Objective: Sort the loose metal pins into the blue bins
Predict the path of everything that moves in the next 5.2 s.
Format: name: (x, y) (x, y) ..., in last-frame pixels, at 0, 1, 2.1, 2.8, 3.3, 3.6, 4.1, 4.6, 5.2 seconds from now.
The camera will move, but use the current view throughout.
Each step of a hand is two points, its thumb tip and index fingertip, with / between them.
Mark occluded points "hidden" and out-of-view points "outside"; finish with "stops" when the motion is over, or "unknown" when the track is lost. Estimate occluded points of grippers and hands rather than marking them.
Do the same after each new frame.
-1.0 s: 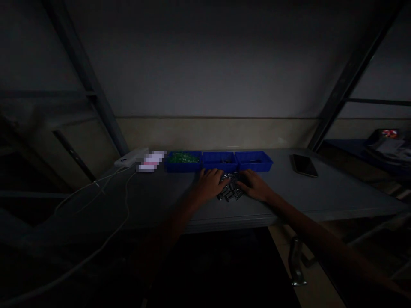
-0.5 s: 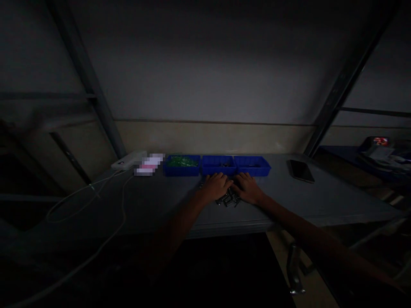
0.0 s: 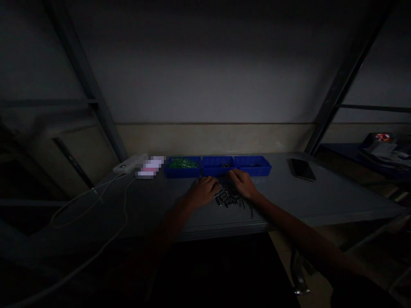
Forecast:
pile of loose metal pins: (228, 197) (225, 189) (219, 189) (225, 195) stops
left hand: (219, 186)/(219, 184) (251, 210)/(245, 206) (243, 200)/(244, 201) (224, 170)/(225, 170) (218, 169)/(219, 169) stops
right hand: (230, 171)/(228, 178) (254, 173)/(245, 183) (245, 175)/(242, 172) (230, 175)/(228, 175) (224, 169)/(223, 170) (225, 172)/(224, 173) (225, 170)/(224, 172) (224, 171)/(223, 173) (228, 167)/(227, 171)

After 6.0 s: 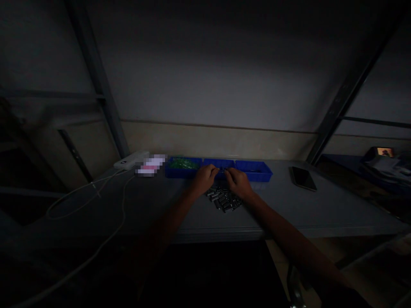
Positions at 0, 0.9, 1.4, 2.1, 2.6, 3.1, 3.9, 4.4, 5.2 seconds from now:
small metal pin: (222, 171) (261, 170) hidden hidden hidden hidden hidden hidden hidden
small metal pin: hidden (250, 200) (250, 198) (223, 172) (226, 172) (226, 176) (227, 172) (226, 176) (246, 169)
left hand: (218, 169)/(217, 175) (216, 179)/(223, 174) (220, 178)/(225, 176) (221, 173)/(221, 175) (222, 174)/(223, 176) (221, 179)/(225, 179) (223, 173)/(224, 175) (223, 178)/(224, 179) (214, 177)/(217, 172)
right hand: (226, 173)/(226, 179) (260, 167)/(259, 170) (253, 199)/(253, 201) (225, 171)/(224, 175) (229, 173)/(229, 181) (227, 177)/(227, 182) (230, 174)/(229, 179) (227, 178)/(226, 184) (243, 168)/(244, 170)

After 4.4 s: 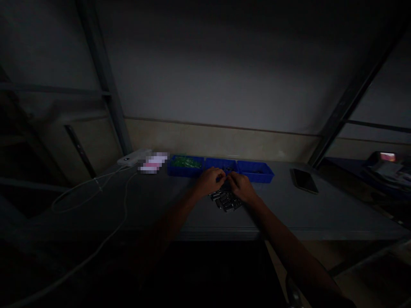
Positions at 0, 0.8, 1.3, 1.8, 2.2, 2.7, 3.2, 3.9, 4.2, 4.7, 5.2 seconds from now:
small metal pin: (227, 175) (248, 169) hidden hidden hidden hidden hidden hidden hidden hidden hidden
small metal pin: hidden hidden hidden hidden hidden hidden (225, 174) (225, 172) (225, 173) (226, 171) (241, 168)
left hand: (224, 178)/(226, 179) (216, 176)/(219, 172) (218, 175)/(221, 172) (217, 182)/(221, 182) (217, 184)/(219, 185) (216, 183)/(218, 185) (221, 173)/(222, 176) (220, 172)/(222, 175) (221, 173)/(222, 176) (221, 172)/(222, 174) (222, 175)/(223, 176)
right hand: (228, 178)/(227, 183) (244, 168)/(245, 170) (221, 190)/(224, 188) (225, 187)/(225, 187) (225, 187)/(225, 188) (225, 186)/(225, 188) (227, 176)/(226, 179) (229, 173)/(229, 178) (230, 174)/(228, 176) (229, 174)/(229, 173) (241, 166)/(238, 171)

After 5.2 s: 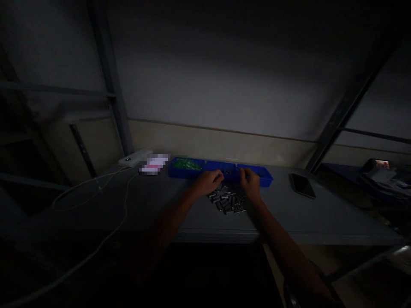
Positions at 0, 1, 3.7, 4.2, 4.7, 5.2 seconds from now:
small metal pin: hidden (224, 180) (258, 174) hidden hidden hidden
right hand: (241, 169)/(239, 174) (227, 182)/(227, 183) (257, 172)/(255, 174) (247, 175)/(246, 175) (246, 185)/(242, 195) (228, 189)/(225, 190)

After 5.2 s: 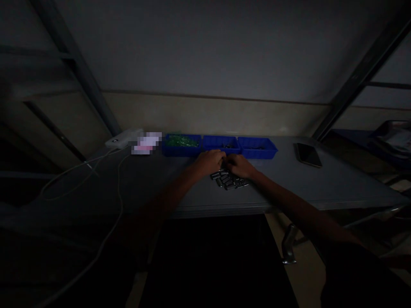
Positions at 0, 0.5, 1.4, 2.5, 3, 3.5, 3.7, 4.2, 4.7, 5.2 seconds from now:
small metal pin: hidden hidden (223, 156) (224, 153) (228, 148) (262, 141) hidden hidden hidden hidden
left hand: (219, 159)/(224, 160) (218, 162)/(222, 162) (220, 156)/(220, 159) (221, 152)/(220, 155) (219, 151)/(219, 150) (221, 161)/(220, 161) (223, 164)/(223, 163) (221, 165)/(221, 165) (218, 166)/(219, 168) (218, 166)/(218, 168)
right hand: (227, 164)/(224, 165) (224, 166)/(224, 168) (226, 157)/(224, 161) (227, 152)/(228, 159) (231, 149)/(231, 156) (261, 139)/(258, 143) (255, 139)/(254, 145) (228, 151)/(230, 156) (224, 158)/(225, 160) (223, 159)/(224, 161)

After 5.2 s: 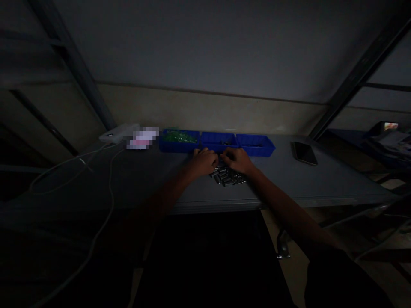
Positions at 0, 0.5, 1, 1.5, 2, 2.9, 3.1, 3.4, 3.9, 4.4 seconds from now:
small metal pin: hidden hidden (222, 152) (220, 153) (221, 154) (221, 147) (221, 147) (221, 146) (239, 142) (260, 140)
left hand: (216, 163)/(216, 165) (218, 161)/(217, 161) (219, 152)/(220, 154) (218, 153)/(218, 158) (216, 153)/(215, 161) (217, 145)/(216, 150) (217, 145)/(216, 149) (217, 145)/(216, 149) (218, 150)/(216, 155) (209, 155)/(213, 155)
right hand: (222, 156)/(222, 158) (221, 157)/(222, 159) (223, 152)/(223, 157) (223, 154)/(221, 157) (221, 155)/(219, 158) (224, 149)/(223, 153) (224, 149)/(224, 154) (223, 150)/(224, 155) (238, 141)/(237, 148) (257, 136)/(256, 142)

